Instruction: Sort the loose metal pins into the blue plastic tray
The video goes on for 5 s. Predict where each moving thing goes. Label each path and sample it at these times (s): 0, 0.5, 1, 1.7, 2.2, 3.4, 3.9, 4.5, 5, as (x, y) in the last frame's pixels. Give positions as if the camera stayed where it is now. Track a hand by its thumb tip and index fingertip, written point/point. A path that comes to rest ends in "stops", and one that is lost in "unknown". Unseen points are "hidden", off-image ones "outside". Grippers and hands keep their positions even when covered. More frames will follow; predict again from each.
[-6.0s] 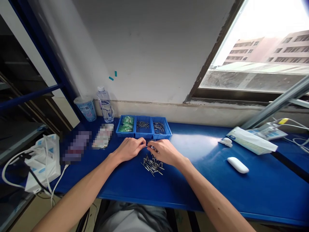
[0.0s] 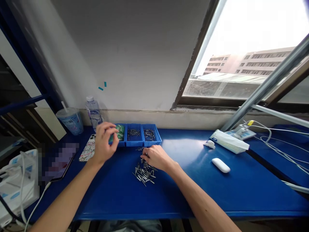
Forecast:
metal pin: hidden hidden (138, 151) (135, 150) (133, 148) (132, 149) (133, 150) (134, 149) (135, 148)
left hand: (115, 134)/(117, 132) (129, 148)/(134, 148) (136, 153)/(139, 150) (132, 150)/(132, 152) (132, 149)/(131, 150) (131, 151)/(132, 151) (131, 150)/(132, 152) (133, 150)/(134, 152) (132, 148)/(132, 150)
right hand: (142, 155)/(145, 157) (140, 154)/(144, 154) (140, 150)/(139, 154) (247, 130)/(245, 133) (255, 141)/(257, 149) (134, 149)/(132, 152) (135, 149)/(135, 154) (136, 148)/(135, 152) (141, 145)/(139, 149)

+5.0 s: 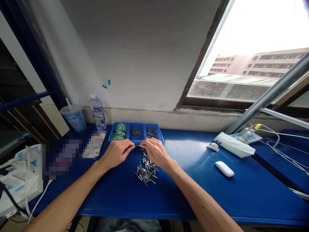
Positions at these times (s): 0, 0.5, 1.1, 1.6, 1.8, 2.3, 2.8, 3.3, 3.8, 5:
metal pin: hidden hidden (141, 163) (138, 148) (139, 150) (138, 152) (139, 149) (138, 153) (138, 152) hidden
left hand: (134, 146)/(134, 149) (139, 162)/(143, 159) (139, 159)/(138, 161) (135, 148)/(134, 149) (136, 151)/(137, 152) (137, 153)/(137, 154) (135, 150)/(135, 152) (137, 153)/(137, 156) (137, 151)/(137, 153) (138, 177)/(137, 173)
right hand: (143, 144)/(141, 148) (157, 134)/(154, 134) (144, 149)/(145, 153) (142, 150)/(142, 152) (142, 150)/(141, 153) (139, 152)/(140, 155) (143, 148)/(143, 153) (139, 152)/(141, 157) (141, 150)/(141, 154) (148, 144)/(147, 148)

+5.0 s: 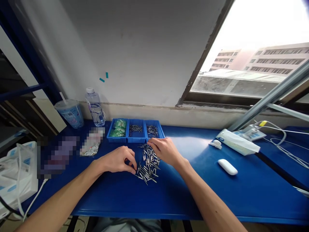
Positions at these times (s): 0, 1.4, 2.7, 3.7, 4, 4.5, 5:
metal pin: (137, 171) (138, 149) (138, 147) hidden hidden hidden hidden
metal pin: hidden (134, 170) (134, 170) (135, 169) (136, 167) (136, 153) (136, 152)
left hand: (138, 175)/(137, 172) (137, 149)/(135, 153) (136, 149)/(138, 151) (136, 170)/(136, 168) (136, 167)/(135, 168) (136, 153)/(134, 155) (137, 155)/(137, 156)
right hand: (149, 141)/(148, 145) (141, 149)/(139, 154) (139, 146)/(142, 156) (149, 139)/(148, 141) (148, 140)/(147, 144) (137, 153)/(139, 155) (137, 153)/(138, 155)

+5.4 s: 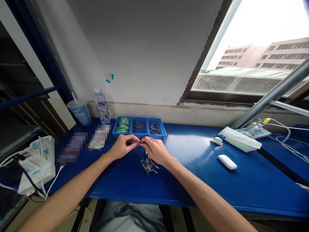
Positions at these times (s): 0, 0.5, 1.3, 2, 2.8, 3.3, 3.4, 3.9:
metal pin: (140, 143) (141, 141) (140, 144) (140, 145) (155, 133) hidden hidden hidden
metal pin: hidden hidden hidden hidden hidden (141, 159) (142, 158) (139, 143)
left hand: (140, 144)/(141, 143) (137, 142)/(141, 144) (137, 145)/(139, 147) (138, 146)/(138, 149) (141, 148)/(141, 149) (140, 156)/(141, 158) (139, 154)/(139, 158) (133, 142)/(134, 144)
right hand: (141, 143)/(141, 145) (144, 142)/(142, 144) (141, 143)/(143, 147) (140, 145)/(142, 146) (159, 135)/(155, 136) (151, 134)/(148, 131) (148, 137)/(146, 136) (142, 144)/(143, 147)

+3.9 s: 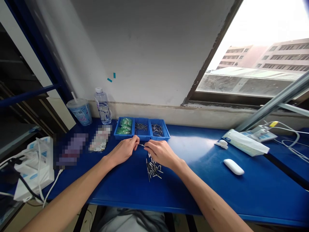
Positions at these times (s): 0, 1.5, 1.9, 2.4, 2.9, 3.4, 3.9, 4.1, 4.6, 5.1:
metal pin: hidden hidden hidden hidden (145, 160) (143, 150) (141, 150) (141, 149) (143, 146) (144, 145)
left hand: (135, 144)/(137, 147) (142, 146)/(142, 151) (142, 145)/(141, 150) (145, 156)/(146, 155) (142, 157)/(141, 158) (140, 150)/(140, 150) (141, 151)/(141, 151) (141, 150)/(141, 151) (142, 147)/(142, 150) (141, 145)/(141, 147)
right hand: (145, 147)/(146, 149) (146, 145)/(145, 147) (146, 144)/(145, 147) (162, 131)/(161, 123) (146, 144)/(146, 147) (143, 149)/(145, 152) (140, 151)/(144, 151) (142, 149)/(144, 153) (144, 146)/(144, 150) (148, 143)/(148, 149)

